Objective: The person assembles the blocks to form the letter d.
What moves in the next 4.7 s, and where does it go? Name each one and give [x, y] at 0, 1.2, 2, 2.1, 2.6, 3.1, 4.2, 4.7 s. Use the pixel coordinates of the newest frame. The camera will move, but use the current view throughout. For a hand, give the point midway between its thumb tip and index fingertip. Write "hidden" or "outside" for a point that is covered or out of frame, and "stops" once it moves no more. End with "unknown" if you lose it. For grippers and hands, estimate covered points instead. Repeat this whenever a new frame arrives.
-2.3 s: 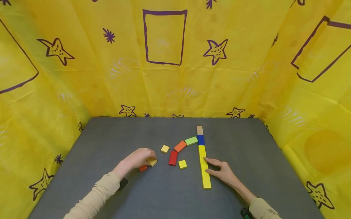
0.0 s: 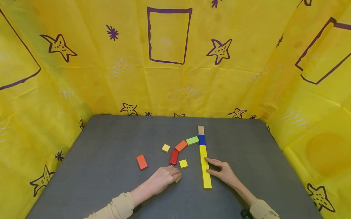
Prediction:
pale yellow rectangular block: [177, 178] [175, 168] [175, 168] [175, 168] [175, 167] [175, 168] [175, 171] [175, 171]
left hand: [176, 177] [177, 177] [177, 178] [177, 177] [178, 177] [178, 177] [171, 175] [140, 162]

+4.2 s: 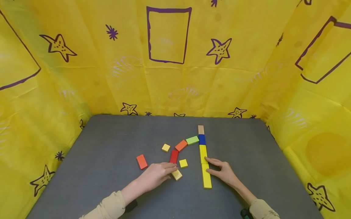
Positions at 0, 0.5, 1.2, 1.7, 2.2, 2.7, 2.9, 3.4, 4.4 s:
coral red rectangular block: [142, 161] [142, 162] [143, 163] [149, 166] [176, 178] [192, 191] [191, 190] [190, 190] [188, 183]
left hand: [171, 175] [140, 161] [139, 163] [145, 168] [172, 180] [188, 193] [188, 193] [187, 193] [186, 186]

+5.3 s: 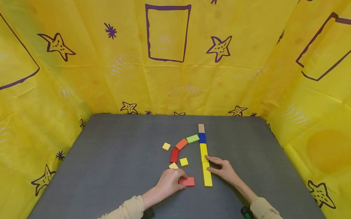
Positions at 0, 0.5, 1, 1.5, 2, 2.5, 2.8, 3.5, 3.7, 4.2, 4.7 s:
bright yellow square block: [184, 162] [184, 162] [184, 162] [184, 162] [194, 165] [201, 177] [200, 179] stops
left hand: [185, 185] [186, 185] [184, 165] [183, 164] [193, 168] [201, 179] [200, 182] [200, 185] [200, 184] [171, 149] [161, 146]

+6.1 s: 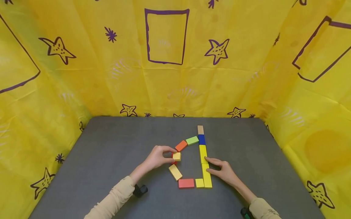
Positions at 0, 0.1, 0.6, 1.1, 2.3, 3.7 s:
pale yellow square block: [177, 156] [182, 161] [208, 189] [211, 195] stops
left hand: [174, 159] [179, 163] [206, 191] [210, 198] [209, 198] [207, 189]

